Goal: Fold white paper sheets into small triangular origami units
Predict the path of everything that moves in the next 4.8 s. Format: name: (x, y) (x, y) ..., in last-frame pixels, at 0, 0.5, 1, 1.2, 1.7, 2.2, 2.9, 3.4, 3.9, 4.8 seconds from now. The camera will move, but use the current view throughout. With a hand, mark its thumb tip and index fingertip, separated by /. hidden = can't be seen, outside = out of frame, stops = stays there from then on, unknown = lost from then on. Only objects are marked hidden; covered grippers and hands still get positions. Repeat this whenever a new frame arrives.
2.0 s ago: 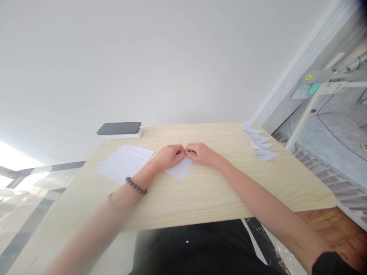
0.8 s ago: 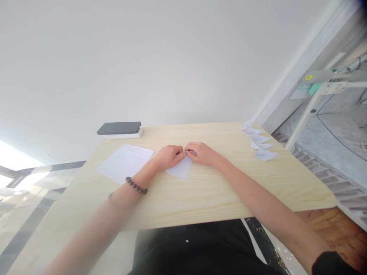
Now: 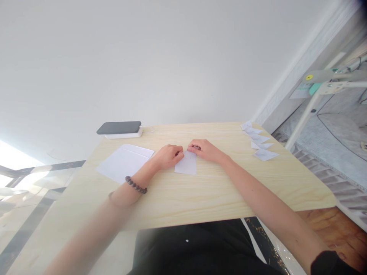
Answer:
folded white paper: (186, 162) (189, 160) (186, 161) (186, 161) (186, 161) (187, 160) (185, 158) (181, 161) (179, 159) (182, 158)
left hand: (182, 153)/(179, 159) (182, 153)/(179, 159) (186, 152)/(185, 155) (185, 151)/(185, 154) (184, 152)/(186, 150) (185, 152)/(186, 151) (184, 149)/(182, 150) stops

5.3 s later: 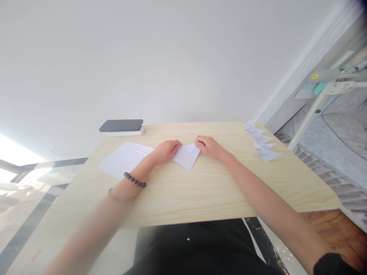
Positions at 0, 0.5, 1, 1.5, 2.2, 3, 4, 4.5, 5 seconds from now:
folded white paper: (187, 156) (188, 152) (189, 144) (188, 141) (187, 143) (188, 144) stops
left hand: (180, 146)/(183, 148) (180, 149)/(185, 149) (183, 151)/(187, 148) (187, 155)/(188, 147) (186, 156)/(191, 151) (187, 156)/(190, 154) (185, 155)/(192, 152) (188, 156)/(195, 150) (191, 159)/(194, 151)
right hand: (198, 144)/(199, 148) (196, 145)/(195, 140) (191, 154)/(189, 152) (194, 144)/(194, 147) (194, 144)/(197, 146) (194, 148)/(197, 143) (197, 147)/(197, 142) (195, 146)/(196, 142) (200, 144)/(197, 141)

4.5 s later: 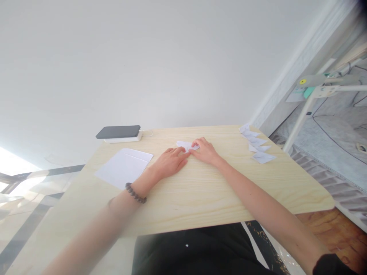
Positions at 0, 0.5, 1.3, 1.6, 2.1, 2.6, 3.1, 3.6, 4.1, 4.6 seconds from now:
folded white paper: (186, 146) (187, 146) (187, 146) (187, 147) (187, 147) (185, 150) (183, 150) (184, 154) stops
right hand: (192, 150)/(193, 147) (197, 148)/(194, 145) (192, 152)/(192, 146) (194, 151)/(193, 146) (198, 148)/(194, 144) (189, 153)/(189, 145) (188, 154)/(187, 145) (189, 153)/(187, 149) (190, 153)/(192, 152) (190, 153)/(188, 151)

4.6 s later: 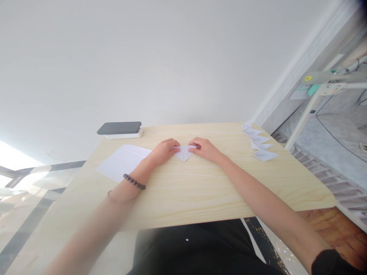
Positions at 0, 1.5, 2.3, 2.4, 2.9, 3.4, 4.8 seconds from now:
left hand: (179, 149)/(180, 148) (181, 153)/(183, 152) (176, 152)/(170, 158) (175, 152)/(170, 156) (174, 154)/(171, 153) (176, 152)/(177, 147) (182, 150)/(179, 147)

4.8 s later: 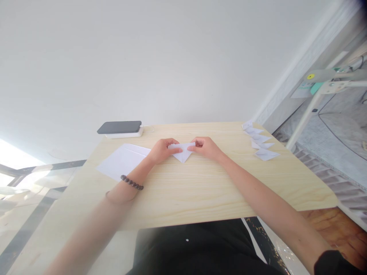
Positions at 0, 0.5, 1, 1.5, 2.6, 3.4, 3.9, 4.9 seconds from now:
folded white paper: (183, 151) (185, 147) (182, 148) (183, 147) (188, 144) (185, 148) (187, 149) (192, 147)
left hand: (182, 150)/(179, 147) (177, 148)/(178, 142) (182, 147)/(179, 144) (184, 147)/(182, 146) (182, 146)/(183, 141) (183, 147)/(181, 144) (181, 148)/(183, 145) (182, 148)/(187, 149)
right hand: (189, 149)/(190, 148) (194, 144)/(192, 144) (189, 145)/(190, 146) (188, 147)/(188, 144) (194, 141)/(194, 138) (189, 148)/(188, 148) (192, 148)/(192, 152) (196, 143)/(196, 147)

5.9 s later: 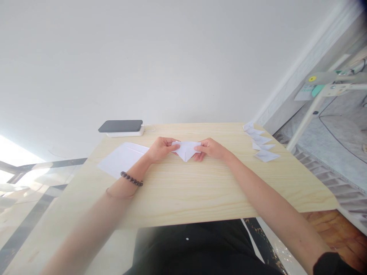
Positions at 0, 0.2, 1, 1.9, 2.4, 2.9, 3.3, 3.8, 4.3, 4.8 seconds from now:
folded white paper: (186, 150) (187, 150) (186, 145) (186, 146) (184, 146) (184, 145) (184, 145) (183, 137) stops
left hand: (181, 146)/(183, 146) (179, 147)/(183, 145) (179, 147)/(183, 146) (180, 147)/(181, 146) (178, 147)/(180, 145) (181, 150)/(181, 144) (181, 149)/(179, 145) (181, 145)/(178, 143) (181, 144)/(177, 136) (182, 145)/(179, 144)
right hand: (194, 150)/(192, 153) (197, 149)/(192, 152) (194, 147)/(192, 147) (194, 145)/(189, 145) (195, 146)/(191, 145) (191, 147)/(191, 146) (190, 149)/(191, 148) (190, 143)/(192, 138) (189, 145)/(191, 145) (190, 144)/(190, 143)

